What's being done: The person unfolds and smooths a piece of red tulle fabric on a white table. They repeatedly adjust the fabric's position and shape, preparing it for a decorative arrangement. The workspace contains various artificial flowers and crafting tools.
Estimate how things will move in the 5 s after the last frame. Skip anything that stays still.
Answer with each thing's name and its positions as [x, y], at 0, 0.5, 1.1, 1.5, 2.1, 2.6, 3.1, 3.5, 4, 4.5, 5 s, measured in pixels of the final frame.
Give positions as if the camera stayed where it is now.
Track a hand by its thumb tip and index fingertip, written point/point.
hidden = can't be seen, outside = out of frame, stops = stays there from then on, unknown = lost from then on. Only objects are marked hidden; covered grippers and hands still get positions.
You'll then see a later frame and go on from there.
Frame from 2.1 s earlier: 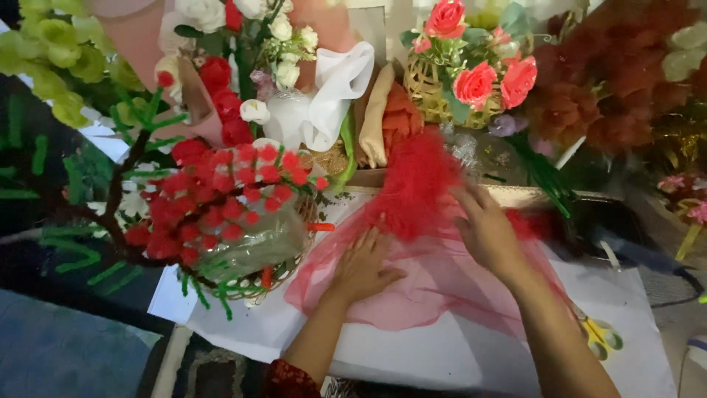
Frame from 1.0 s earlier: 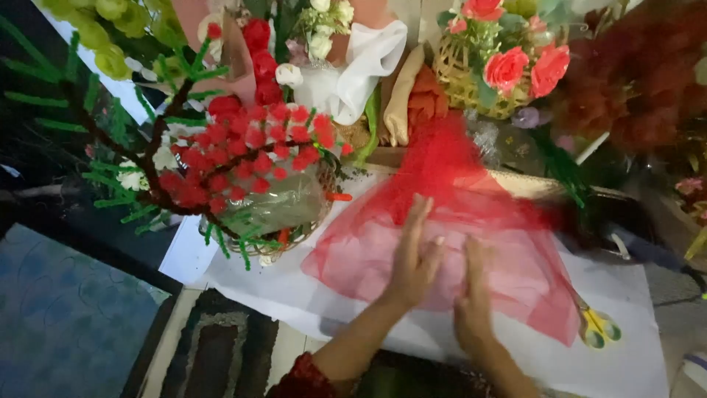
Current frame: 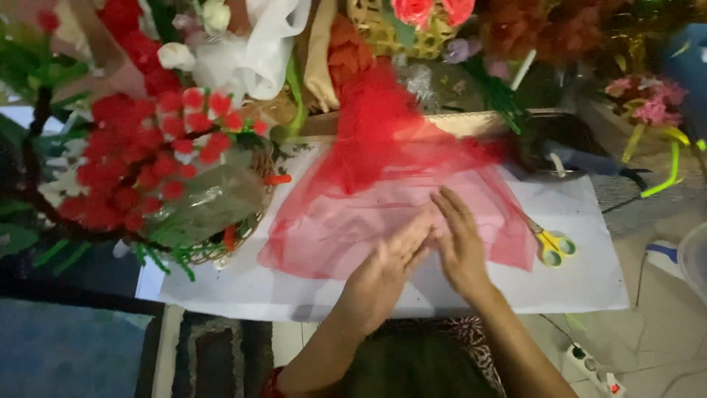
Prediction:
red tulle fabric: [389, 182] [377, 178] [371, 180] [376, 186] [378, 187] [377, 181] [380, 181] [389, 180] [393, 185] [396, 184] [397, 180]
left hand: [385, 239]/[423, 213] [361, 265]/[351, 231] [369, 263]/[362, 229] [364, 269]/[345, 226] [365, 221]/[354, 191] [357, 210]/[341, 179] [360, 271]/[347, 251] [417, 280]/[402, 247] [391, 268]/[382, 239] [290, 257]/[282, 252] [271, 253]/[263, 243]
right hand: [438, 227]/[438, 195] [546, 244]/[544, 220] [491, 239]/[498, 233] [544, 228]/[554, 220] [457, 214]/[454, 192] [445, 199]/[457, 167] [475, 260]/[489, 230] [447, 260]/[455, 228] [456, 255]/[466, 224] [410, 289]/[406, 256] [452, 271]/[448, 244]

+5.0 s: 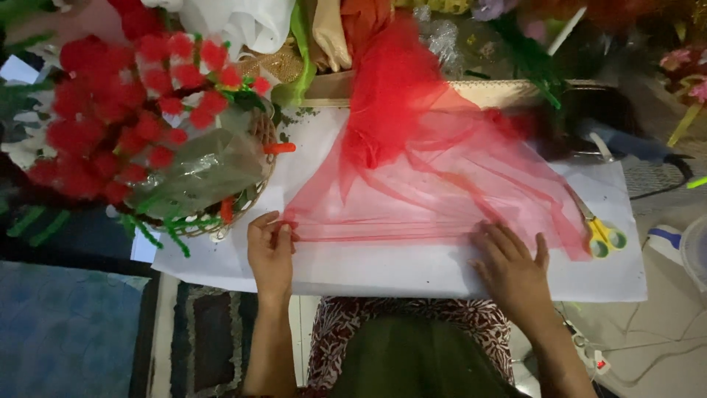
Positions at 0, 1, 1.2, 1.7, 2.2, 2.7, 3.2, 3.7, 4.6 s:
left hand: [284, 227]/[277, 217] [283, 238]/[271, 210] [285, 236]/[270, 208] [280, 233]/[272, 218] [272, 227]/[270, 219] [275, 228]/[280, 214] [274, 234]/[271, 213] [278, 221]/[284, 201] [293, 231]/[306, 223]
right hand: [474, 265]/[473, 236] [357, 193]/[351, 163] [362, 194]/[357, 164] [418, 233]/[411, 229] [422, 241]/[418, 230] [417, 245]/[414, 232] [416, 246]/[416, 242] [448, 221]/[448, 210] [451, 231]/[450, 227]

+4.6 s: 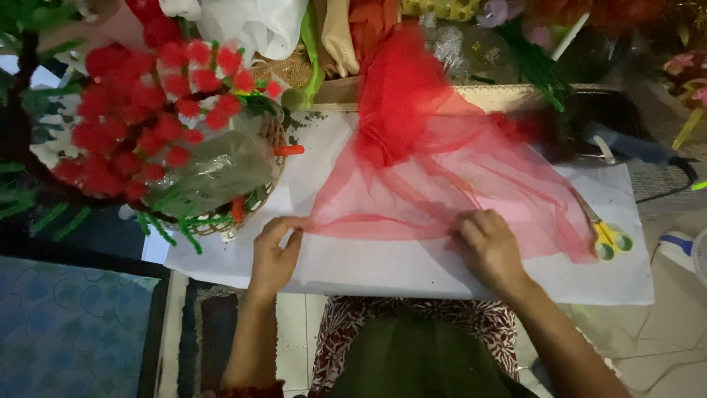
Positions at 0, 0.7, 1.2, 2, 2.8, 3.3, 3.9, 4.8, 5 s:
left hand: [300, 231]/[312, 223] [299, 249]/[306, 241] [294, 241]/[294, 235] [293, 237]/[286, 223] [295, 221]/[292, 221] [295, 215]/[292, 213] [291, 234]/[280, 228] [294, 243]/[282, 230] [290, 243]/[281, 232]
right hand: [455, 233]/[454, 229] [445, 258]/[440, 257] [445, 260]/[434, 256] [438, 255]/[437, 242] [425, 221]/[426, 216] [422, 212]/[424, 206] [422, 245]/[426, 235] [421, 268]/[422, 264] [426, 265]/[422, 259]

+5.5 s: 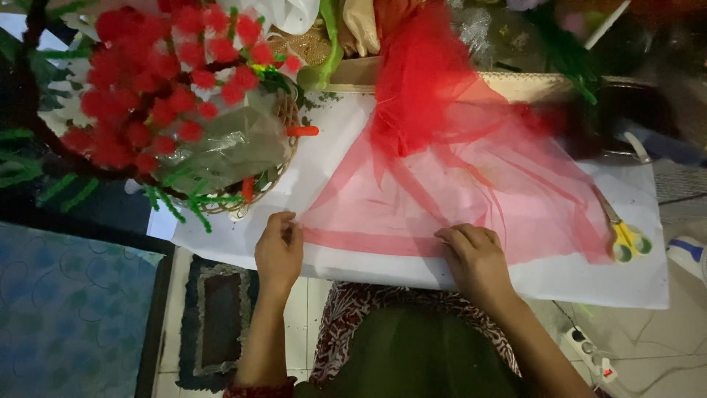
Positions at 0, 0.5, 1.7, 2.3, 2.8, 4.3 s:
left hand: [297, 225]/[293, 217] [295, 230]/[291, 214] [356, 261]/[346, 249] [372, 273]/[357, 247] [379, 279]/[358, 240] [340, 198]/[331, 181]
right hand: [445, 245]/[440, 237] [441, 236]/[437, 228] [410, 227]/[401, 217] [385, 219]/[386, 215] [387, 220]/[380, 211] [368, 260]/[363, 241]

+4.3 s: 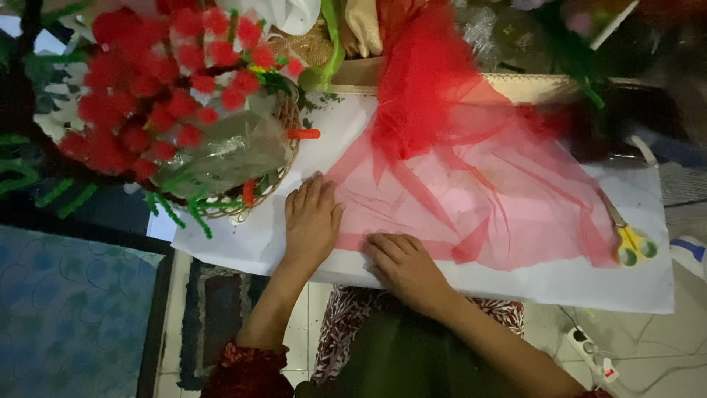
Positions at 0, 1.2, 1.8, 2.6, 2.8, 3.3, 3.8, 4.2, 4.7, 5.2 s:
left hand: [342, 202]/[333, 185] [351, 264]/[337, 247] [333, 257]/[322, 241] [405, 285]/[397, 251] [401, 285]/[395, 252] [392, 286]/[386, 253] [406, 289]/[403, 259] [428, 263]/[427, 248] [424, 247]/[425, 246] [453, 256]/[448, 240]
right hand: [370, 265]/[365, 246] [373, 267]/[368, 250] [497, 262]/[491, 247] [538, 269]/[537, 254] [544, 265]/[544, 255] [582, 263]/[583, 255] [520, 268]/[509, 246] [522, 248]/[511, 244] [518, 242]/[518, 238] [536, 246]/[530, 235]

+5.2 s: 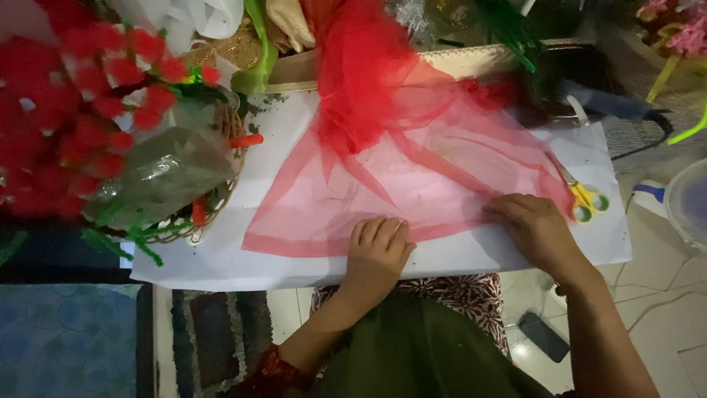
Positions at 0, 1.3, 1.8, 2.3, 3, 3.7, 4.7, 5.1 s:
left hand: [414, 240]/[405, 225] [401, 222]/[405, 224] [410, 244]/[410, 242] [304, 224]/[301, 209] [309, 235]/[287, 208] [370, 267]/[358, 242] [363, 276]/[347, 245] [290, 253]/[273, 235]
right hand: [493, 216]/[486, 206] [500, 200]/[498, 197] [503, 221]/[497, 221] [491, 226]/[484, 215] [473, 253]/[465, 229] [441, 249]/[432, 235] [417, 265]/[409, 243] [416, 268]/[408, 249]

